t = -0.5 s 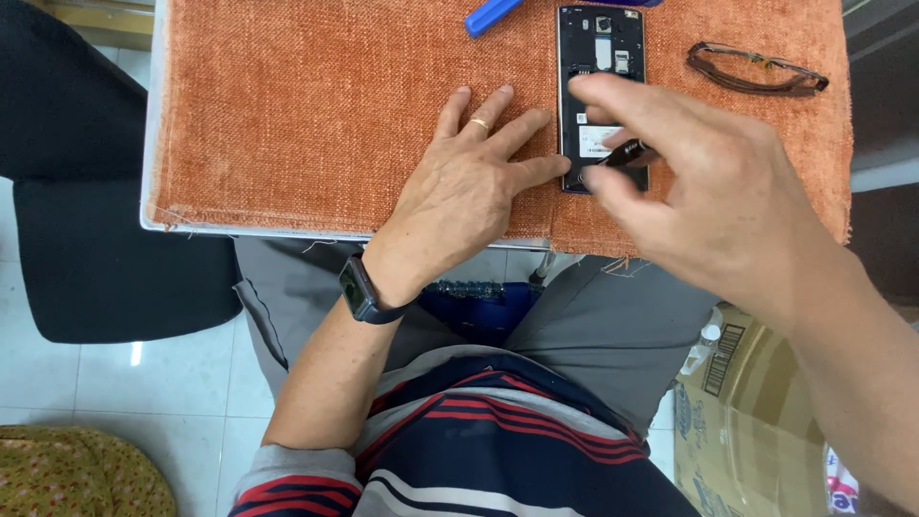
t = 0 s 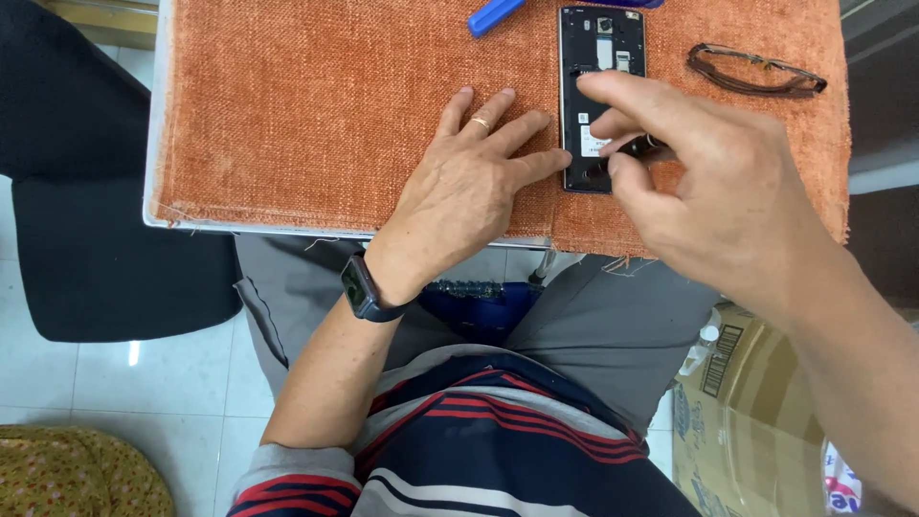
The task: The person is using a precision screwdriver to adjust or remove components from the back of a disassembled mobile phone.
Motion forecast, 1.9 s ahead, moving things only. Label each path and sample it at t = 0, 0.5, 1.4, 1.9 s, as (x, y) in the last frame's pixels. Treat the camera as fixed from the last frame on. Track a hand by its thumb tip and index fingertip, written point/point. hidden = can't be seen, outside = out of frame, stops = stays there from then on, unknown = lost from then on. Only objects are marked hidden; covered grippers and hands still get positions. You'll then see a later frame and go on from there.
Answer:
black precision screwdriver: (642, 145) (642, 143) (645, 130) (750, 129)
left hand: (508, 174)/(565, 159) (509, 169)/(563, 151) (554, 174)/(556, 157) (477, 49)/(476, 84)
right hand: (635, 153)/(590, 82) (631, 151)/(588, 79) (637, 138)/(621, 43) (772, 131)/(794, 95)

